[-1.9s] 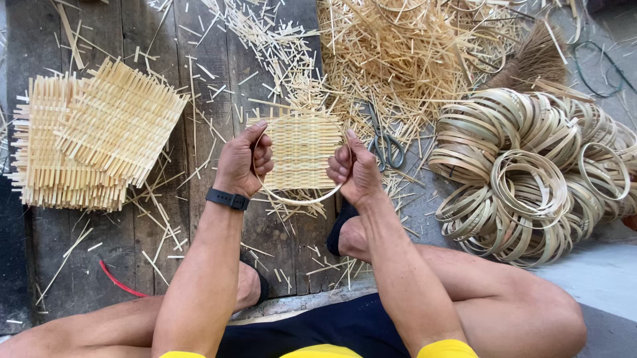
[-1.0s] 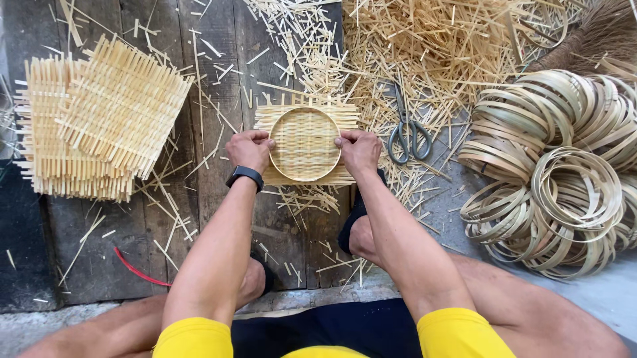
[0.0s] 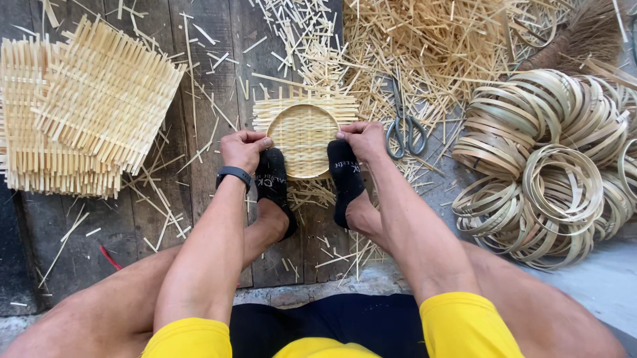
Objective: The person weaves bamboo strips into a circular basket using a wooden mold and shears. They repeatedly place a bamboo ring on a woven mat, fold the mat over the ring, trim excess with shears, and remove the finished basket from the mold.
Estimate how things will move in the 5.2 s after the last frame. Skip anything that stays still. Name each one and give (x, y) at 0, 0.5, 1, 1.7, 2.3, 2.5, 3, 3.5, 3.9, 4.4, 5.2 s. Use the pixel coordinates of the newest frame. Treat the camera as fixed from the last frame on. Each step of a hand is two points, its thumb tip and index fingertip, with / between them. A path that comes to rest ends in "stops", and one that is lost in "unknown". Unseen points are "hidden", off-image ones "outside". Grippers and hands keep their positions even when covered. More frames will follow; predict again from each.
bamboo ring: (303, 141) (318, 146) (316, 148) (317, 148) (309, 149) (308, 146) (316, 139) (325, 131) (316, 133) (324, 140) (322, 138)
woven bamboo mat: (305, 137) (319, 139) (320, 142) (319, 143) (309, 149) (309, 146) (313, 149) (328, 125) (317, 126) (323, 133) (318, 133)
round wooden mold: hidden hidden hidden hidden hidden hidden (322, 145) (325, 132) (318, 134) (326, 140) (325, 139)
metal shears: (403, 122) (403, 122) (403, 122) (403, 122) (403, 122) (403, 122) (406, 131) (399, 129) (396, 167) (378, 151) (370, 142)
left hand: (269, 141)/(264, 136) (312, 108)/(313, 100) (312, 113)/(311, 106) (306, 104)/(306, 105) (294, 103)/(295, 104) (304, 122)/(290, 99) (322, 178)/(336, 169) (331, 160)/(333, 112) (334, 144)/(310, 108) (340, 154)/(322, 115) (337, 169)/(326, 116)
right hand: (337, 135)/(340, 128) (307, 175)/(308, 184) (312, 179)/(313, 176) (318, 159)/(325, 168) (325, 103)/(319, 118) (366, 91)/(362, 112) (411, 152)/(420, 151) (398, 153)/(410, 140) (391, 174)/(408, 165) (389, 158)/(401, 153) (386, 146)/(392, 144)

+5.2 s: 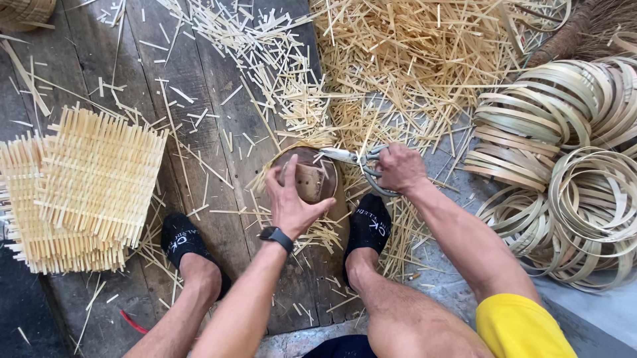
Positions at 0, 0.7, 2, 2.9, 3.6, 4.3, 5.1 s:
bamboo ring: (303, 179) (300, 185) (296, 181) (299, 185) (305, 188) (317, 191) (312, 194)
round wooden mold: (306, 179) (303, 185) (298, 182) (301, 186) (307, 189) (314, 197) (311, 194)
metal shears: (362, 162) (350, 162) (350, 157) (356, 158) (355, 162) (397, 133) (397, 133)
left hand: (324, 205)/(301, 158) (312, 213)/(314, 164) (305, 208)/(310, 166) (310, 216)/(314, 175) (318, 214)/(319, 171) (309, 162)/(306, 157) (282, 190)/(276, 185)
right hand: (380, 164)/(387, 160) (370, 158)/(380, 153) (370, 157)/(378, 154) (367, 168)/(387, 152) (374, 161)/(383, 160) (335, 182)/(337, 179) (340, 187)/(343, 186)

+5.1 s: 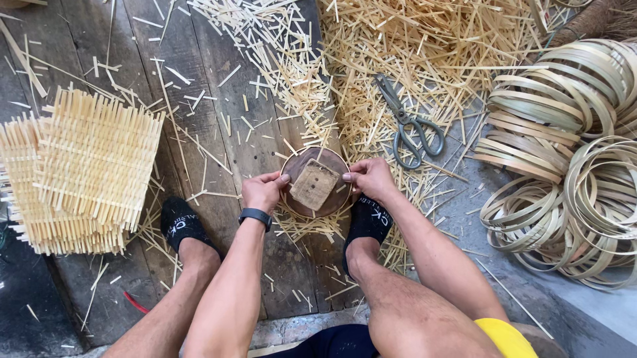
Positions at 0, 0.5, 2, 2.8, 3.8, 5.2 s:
bamboo ring: (316, 183) (309, 168) hidden hidden hidden hidden
round wooden mold: (315, 183) (308, 168) (346, 190) (296, 170) hidden hidden
woven bamboo mat: (99, 157) (99, 157) (99, 157) (96, 158) (286, 162) (304, 167)
left hand: (285, 178)/(279, 173) (299, 188)/(302, 187) (221, 88)/(235, 99) (157, 169)/(105, 145) (256, 170)/(234, 161) (295, 164)/(279, 145)
right hand: (345, 176)/(347, 175) (338, 179)/(339, 179) (359, 188)/(352, 171) (325, 172)/(320, 169) (326, 159)/(327, 146) (597, 212)/(607, 210)

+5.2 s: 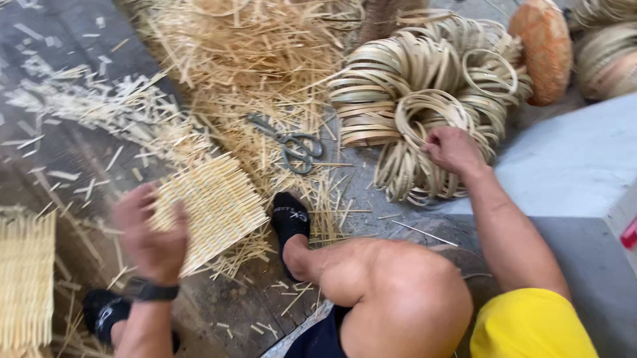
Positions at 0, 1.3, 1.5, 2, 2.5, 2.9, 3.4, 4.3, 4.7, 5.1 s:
bamboo ring: (432, 121) (206, 163) (205, 219) (239, 249) (164, 206) (192, 226) (190, 214) (204, 205) (212, 209) (210, 207)
left hand: (181, 204)/(158, 193) (172, 193)/(192, 169) (167, 189)/(206, 190) (123, 203)/(184, 234) (80, 217)/(113, 207) (124, 204)/(129, 218) (130, 201)/(137, 212) (171, 223)/(164, 221) (178, 223)/(171, 223) (178, 225)/(170, 225)
right hand: (426, 151)/(432, 147) (252, 153)/(258, 105) (216, 222)/(175, 201) (191, 221)/(190, 219) (208, 149)/(194, 169) (212, 160)/(222, 187) (215, 179)/(215, 179) (230, 183)/(230, 177) (238, 184)/(237, 178) (235, 184)/(235, 177)

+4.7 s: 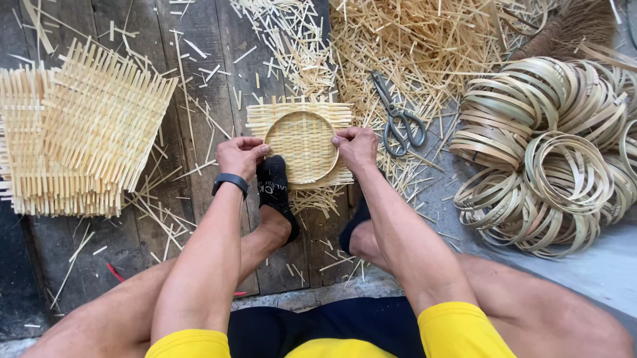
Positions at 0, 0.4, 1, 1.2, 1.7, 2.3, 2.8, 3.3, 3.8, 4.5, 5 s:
round wooden mold: hidden hidden hidden hidden hidden (298, 117) (300, 131) (305, 128) (307, 133) (313, 141) (310, 151)
metal shears: (397, 117) (397, 117) (397, 117) (397, 117) (397, 117) (397, 117) (385, 128) (386, 130) (365, 143) (360, 147) (347, 140)
woven bamboo mat: (300, 143) (300, 143) (312, 135) (310, 133) (303, 145) (315, 130) (308, 111) (311, 114) (310, 121) (320, 124) (314, 131)
bamboo ring: (301, 148) (299, 145) (309, 152) (310, 151) (303, 155) (300, 143) (298, 132) (303, 129) (305, 134) (310, 141) (305, 150)
left hand: (266, 145)/(261, 141) (265, 146)/(259, 142) (301, 115)/(301, 109) (301, 113)/(301, 110) (297, 115)/(295, 119) (300, 158)/(300, 155) (321, 141)/(290, 106) (318, 149)/(297, 106) (320, 157)/(293, 115) (315, 170)/(307, 120) (295, 169)/(320, 131)
right hand: (334, 138)/(336, 132) (332, 137)/(335, 130) (290, 167)/(286, 134) (296, 176)/(290, 141) (308, 114)/(307, 124) (419, 136)/(432, 138) (389, 153)/(399, 141) (363, 147)/(367, 156) (363, 159)/(385, 149) (371, 156)/(379, 150) (359, 149)/(374, 141)

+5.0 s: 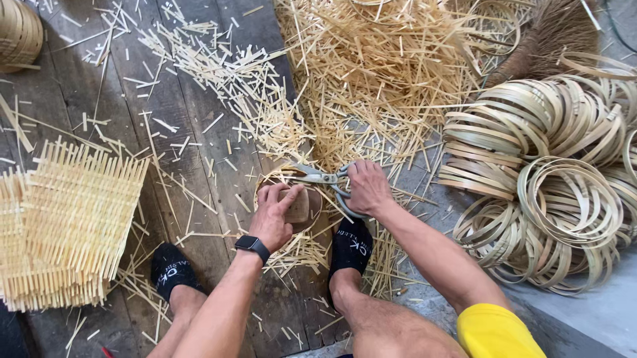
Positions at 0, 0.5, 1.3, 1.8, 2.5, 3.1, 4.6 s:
metal shears: (332, 181) (335, 181) (333, 180) (338, 182) (325, 179) (332, 179) (374, 154)
left hand: (282, 224)/(300, 185) (297, 225)/(289, 180) (299, 221)/(272, 182) (284, 230)/(288, 185) (299, 223)/(271, 179) (294, 235)/(298, 183) (291, 182)/(287, 175)
right hand: (346, 188)/(361, 177) (350, 186)/(362, 176) (357, 182)/(362, 176) (355, 181)/(364, 177) (343, 190)/(355, 173) (355, 181)/(362, 177) (316, 196)/(318, 190)

